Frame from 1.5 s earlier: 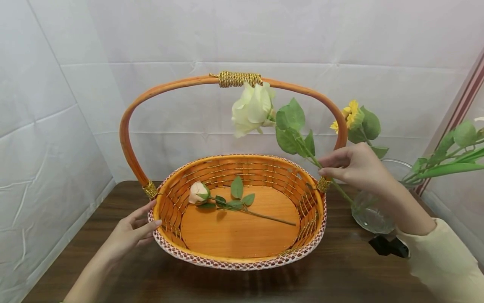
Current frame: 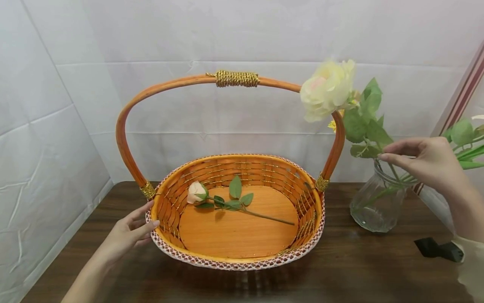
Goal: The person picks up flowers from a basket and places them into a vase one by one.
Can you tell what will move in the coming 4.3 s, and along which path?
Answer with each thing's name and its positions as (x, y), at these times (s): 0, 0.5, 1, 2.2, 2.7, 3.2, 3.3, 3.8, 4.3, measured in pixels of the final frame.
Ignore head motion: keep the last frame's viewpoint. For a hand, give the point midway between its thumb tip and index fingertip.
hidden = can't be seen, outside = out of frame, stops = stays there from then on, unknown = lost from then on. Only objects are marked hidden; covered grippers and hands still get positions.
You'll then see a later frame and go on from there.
large cream-white rose with leafy stem: (358, 119) (401, 78) (393, 92) (375, 122) (367, 133) (369, 136) stops
right hand: (371, 156) (391, 134) (383, 141) (375, 160) (371, 169) (372, 170) (373, 170) (379, 166) (378, 170)

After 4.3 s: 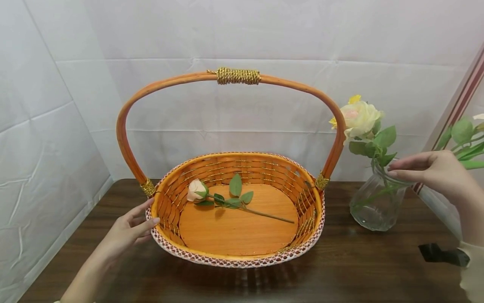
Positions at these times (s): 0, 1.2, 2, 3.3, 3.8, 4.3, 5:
small peach rose with leafy stem: (225, 202) (225, 202) (225, 202) (225, 202) (225, 202) (224, 202) (217, 181)
right hand: (379, 169) (306, 172) (264, 165) (244, 198) (245, 206) (247, 209) (244, 187)

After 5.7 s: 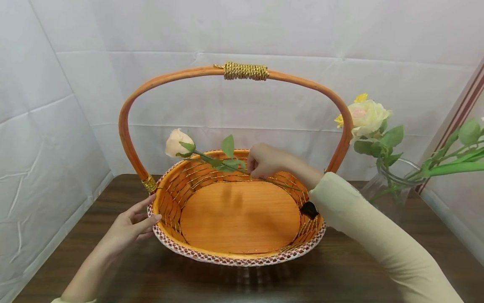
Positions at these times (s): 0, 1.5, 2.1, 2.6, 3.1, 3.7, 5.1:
small peach rose with leafy stem: (216, 162) (252, 166) (285, 169) (312, 166) (356, 158) (445, 136) (410, 127)
right hand: (247, 176) (289, 185) (316, 194) (337, 196) (372, 193) (417, 178) (391, 164)

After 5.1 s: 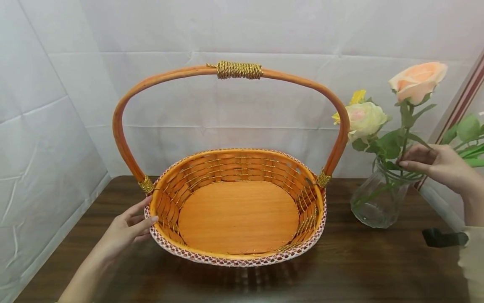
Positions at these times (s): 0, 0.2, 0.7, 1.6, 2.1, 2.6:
small peach rose with leafy stem: (408, 124) (404, 124) (389, 137) (387, 148) stops
right hand: (389, 161) (387, 163) (381, 169) (400, 166) (403, 159) unknown

